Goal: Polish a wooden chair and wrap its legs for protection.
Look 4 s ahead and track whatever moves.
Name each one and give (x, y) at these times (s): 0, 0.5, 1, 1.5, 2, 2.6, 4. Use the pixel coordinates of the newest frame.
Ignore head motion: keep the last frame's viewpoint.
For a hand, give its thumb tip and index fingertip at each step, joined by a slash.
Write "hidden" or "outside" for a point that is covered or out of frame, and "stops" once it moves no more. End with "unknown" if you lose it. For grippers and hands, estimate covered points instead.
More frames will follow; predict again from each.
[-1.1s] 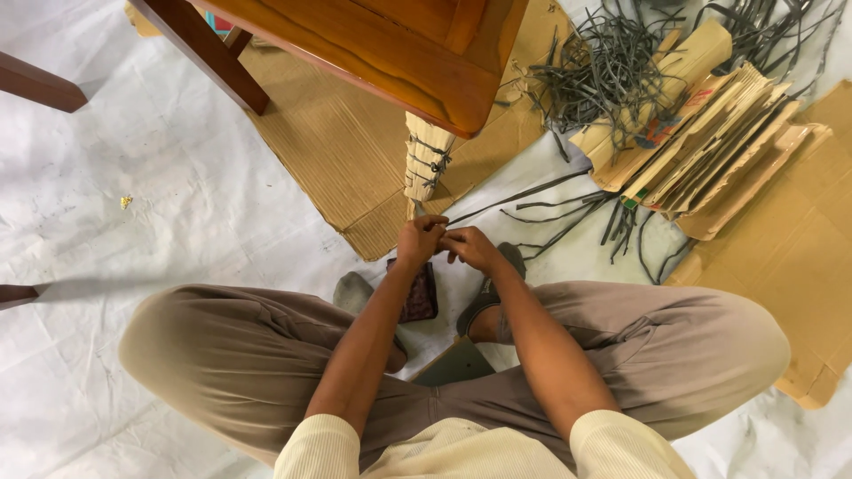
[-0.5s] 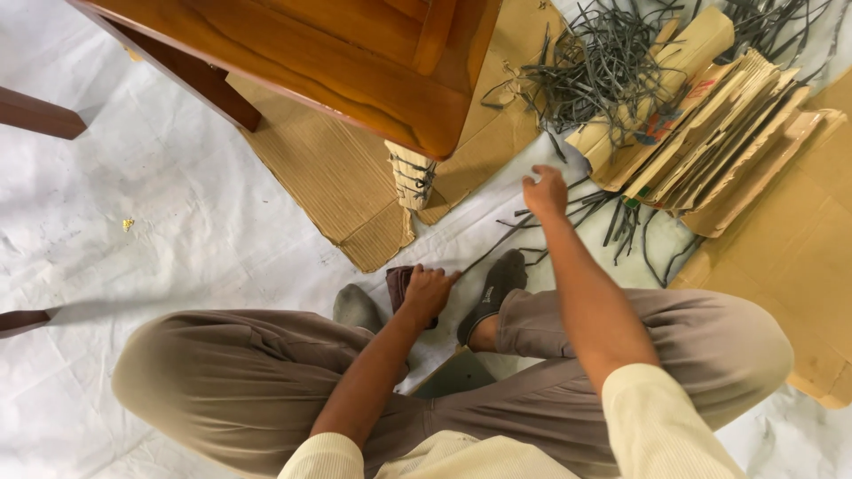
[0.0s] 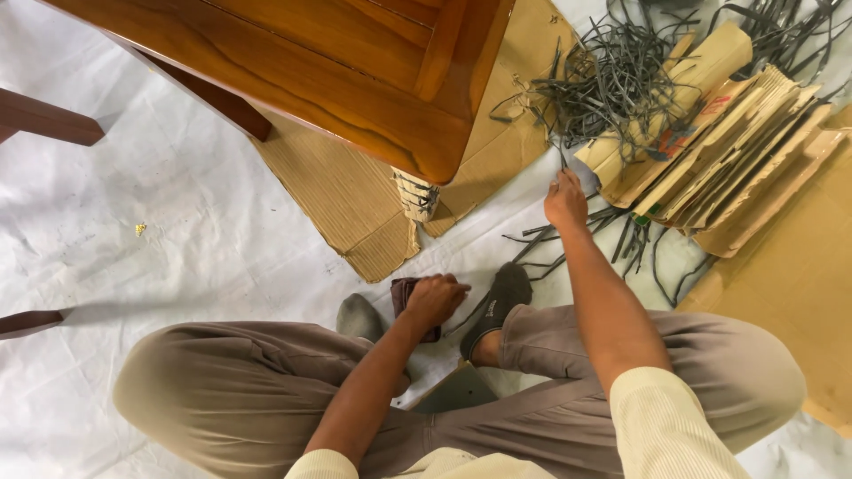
short dark rubber strip: (560, 153) (453, 246) (449, 209) (483, 207) (449, 205) (435, 213) (416, 238)
left hand: (463, 294)/(467, 290) (444, 251)/(446, 250) (445, 270)/(447, 265) (408, 236)/(404, 230) (399, 182)/(414, 176) (401, 183)/(404, 177) (415, 225)/(415, 228)
right hand: (553, 180)/(557, 170) (464, 243)/(456, 242) (460, 236)/(448, 242) (478, 197)/(471, 191) (445, 196)/(438, 202) (446, 195)/(441, 204) (424, 243)/(421, 244)

